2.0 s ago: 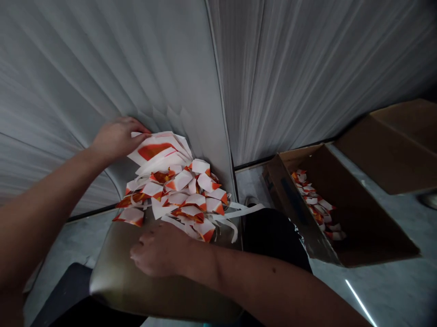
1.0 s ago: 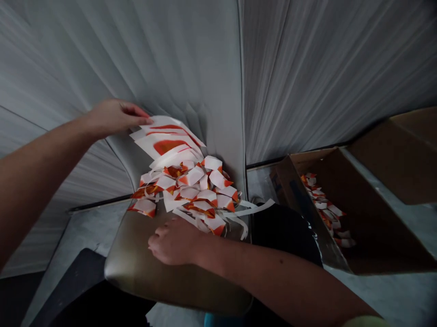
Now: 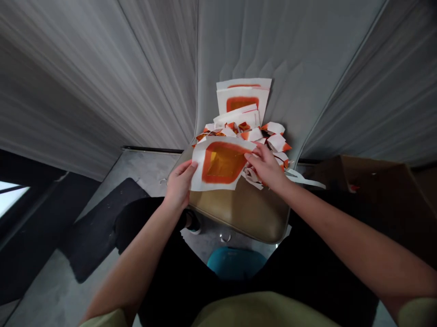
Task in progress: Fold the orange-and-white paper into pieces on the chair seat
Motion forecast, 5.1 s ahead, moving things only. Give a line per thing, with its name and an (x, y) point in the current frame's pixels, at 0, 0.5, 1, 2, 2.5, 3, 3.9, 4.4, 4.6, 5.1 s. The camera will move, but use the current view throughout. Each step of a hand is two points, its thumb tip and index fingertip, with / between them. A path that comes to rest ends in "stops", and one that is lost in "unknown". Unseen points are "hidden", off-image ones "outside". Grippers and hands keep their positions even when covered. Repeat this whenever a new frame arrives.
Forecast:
white paper sheet with orange-gold square: (223, 163) (229, 170) (253, 136) (267, 110) (303, 55) (238, 101) (234, 123) stops
white paper sheet with orange-gold square: (242, 103) (242, 103) (242, 103) (230, 79) (178, 122) (203, 155) (228, 200) (224, 196) (224, 194) (219, 197)
left hand: (199, 162)/(198, 163) (207, 166)/(207, 167) (220, 125)/(222, 128) (219, 70)/(212, 69) (166, 135)/(163, 134) (189, 157)/(190, 157) unknown
right hand: (245, 154)/(247, 148) (244, 156)/(251, 163) (260, 128)/(258, 132) (285, 110)/(283, 112) (301, 52)/(303, 58) (247, 100)/(249, 97) (238, 172)/(234, 163) (232, 204)/(228, 198) (232, 213)/(228, 208) (256, 200)/(248, 188)

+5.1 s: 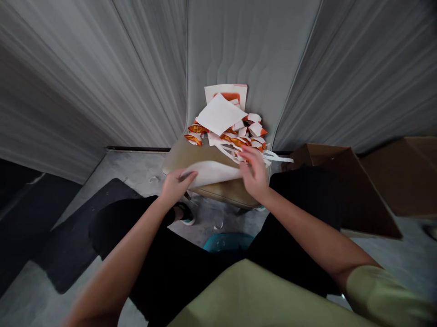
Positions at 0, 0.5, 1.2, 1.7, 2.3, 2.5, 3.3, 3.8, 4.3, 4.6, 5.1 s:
white paper sheet with orange-gold square: (212, 173) (203, 174) (202, 171) (204, 166) (207, 164) (205, 167) stops
left hand: (195, 175)/(197, 175) (197, 161)/(195, 158) (205, 190)/(210, 189) (202, 172)/(202, 176) (203, 170)/(207, 161) (211, 181)/(216, 173) (214, 184)/(216, 175) (214, 182)/(216, 173) (217, 183)/(218, 170) stops
right hand: (241, 166)/(234, 157) (215, 183)/(213, 181) (218, 184)/(214, 182) (219, 174)/(221, 177) (220, 164)/(219, 168) (221, 163)/(221, 166) (222, 166)/(218, 162) (222, 169)/(217, 165) (223, 170)/(219, 167) stops

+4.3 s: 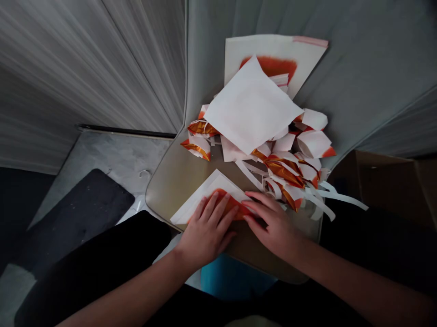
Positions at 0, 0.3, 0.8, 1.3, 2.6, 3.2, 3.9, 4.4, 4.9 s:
right hand: (248, 213)/(240, 204) (250, 215)/(241, 204) (250, 216)/(242, 205) (253, 225)/(245, 211) (241, 251)/(234, 221) stops

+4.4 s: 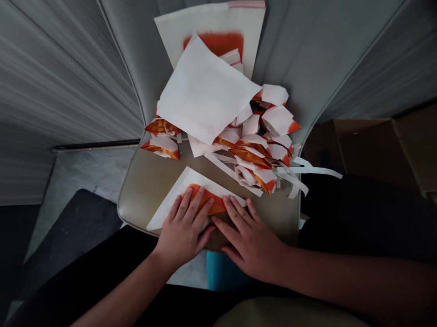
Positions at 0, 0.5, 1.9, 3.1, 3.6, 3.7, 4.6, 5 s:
left hand: (212, 224)/(212, 200) (210, 222)/(211, 199) (211, 221)/(211, 196) (150, 266)/(138, 242) (204, 238)/(196, 219) (204, 240)/(197, 220) (209, 232)/(197, 209) (212, 238)/(210, 218)
right hand: (223, 246)/(212, 218) (221, 247)/(212, 216) (213, 260)/(205, 214) (199, 226)/(197, 190) (200, 222)/(195, 199) (202, 218)/(200, 203) (208, 221)/(202, 204) (221, 210)/(211, 199)

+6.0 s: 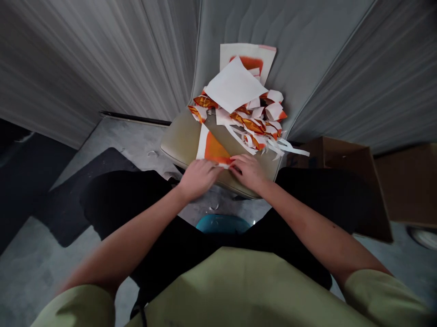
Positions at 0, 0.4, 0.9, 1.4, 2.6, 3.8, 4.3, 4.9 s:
white paper sheet with orange-gold square: (213, 151) (213, 151) (214, 152) (216, 153) (214, 151) (215, 151) (216, 168) (211, 163)
left hand: (218, 175)/(222, 170) (225, 191)/(228, 174) (221, 188)/(225, 172) (221, 189)/(226, 173) (208, 179)/(208, 164) (211, 171)/(210, 159) (228, 167)/(231, 158) (217, 156)/(216, 147)
right hand: (229, 167)/(229, 167) (230, 166)/(228, 167) (222, 181)/(219, 164) (234, 182)/(245, 164) (220, 186)/(225, 166) (223, 188)/(226, 171) (232, 181)/(235, 172) (220, 179)/(214, 175)

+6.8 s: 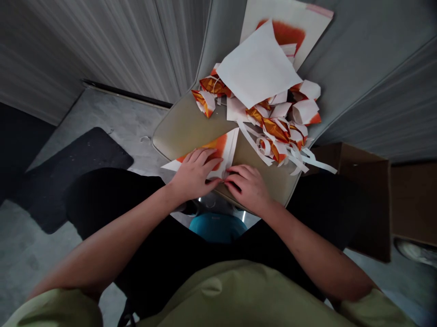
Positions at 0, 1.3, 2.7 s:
right hand: (226, 181)/(225, 182) (226, 181)/(225, 181) (232, 154)/(232, 153)

